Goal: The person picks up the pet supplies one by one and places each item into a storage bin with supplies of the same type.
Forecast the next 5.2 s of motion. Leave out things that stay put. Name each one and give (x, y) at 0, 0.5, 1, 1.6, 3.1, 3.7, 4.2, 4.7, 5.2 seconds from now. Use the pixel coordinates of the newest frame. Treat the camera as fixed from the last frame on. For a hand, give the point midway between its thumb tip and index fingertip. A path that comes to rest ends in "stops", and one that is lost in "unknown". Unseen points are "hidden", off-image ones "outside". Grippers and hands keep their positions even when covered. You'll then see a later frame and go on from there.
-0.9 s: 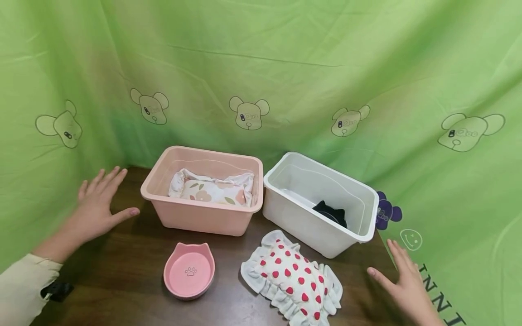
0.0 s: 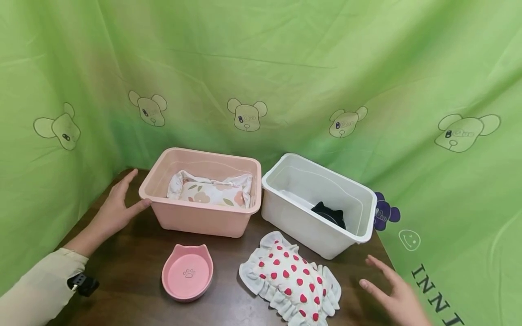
white ruffled pillow with red strawberry print: (291, 278) (291, 278) (290, 277) (286, 276) (284, 262) (284, 251) (290, 239) (299, 225) (301, 203)
left hand: (156, 183) (159, 182) (161, 183) (166, 185) stops
right hand: (377, 267) (357, 289) (342, 300) (329, 293) (331, 280) (334, 269) (341, 260) (351, 246) (354, 225)

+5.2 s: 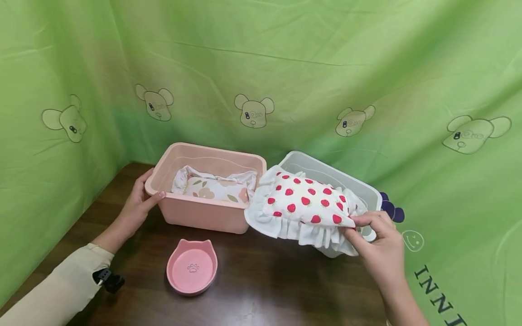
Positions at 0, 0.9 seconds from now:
white ruffled pillow with red strawberry print: (308, 202) (282, 176)
right hand: (360, 225) (332, 184)

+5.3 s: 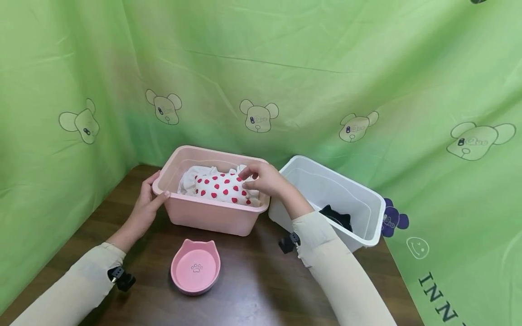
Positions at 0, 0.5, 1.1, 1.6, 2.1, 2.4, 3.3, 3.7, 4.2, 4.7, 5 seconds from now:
pink cat-ear pet bowl: (196, 267) (196, 267) (196, 267) (196, 267) (196, 267) (196, 267) (196, 267) (196, 268) (203, 267) (213, 267) (220, 266)
right hand: (255, 181) (258, 193) (257, 220) (245, 236) (234, 242) (231, 242) (225, 247) (226, 245) (230, 243) (237, 241) (243, 239)

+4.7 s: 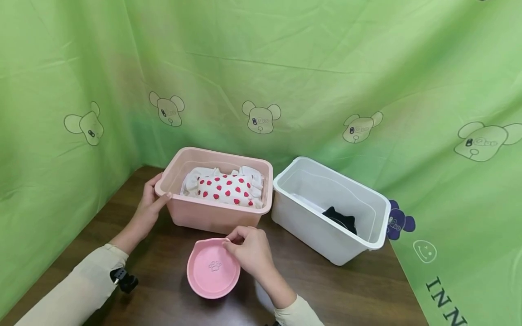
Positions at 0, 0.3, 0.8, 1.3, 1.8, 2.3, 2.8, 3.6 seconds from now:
pink cat-ear pet bowl: (214, 268) (221, 267) (237, 259) (254, 249) (271, 236) (296, 207) (308, 185) (315, 175)
right hand: (238, 243) (244, 240) (255, 235) (273, 224) (291, 211) (318, 184) (330, 164) (335, 157)

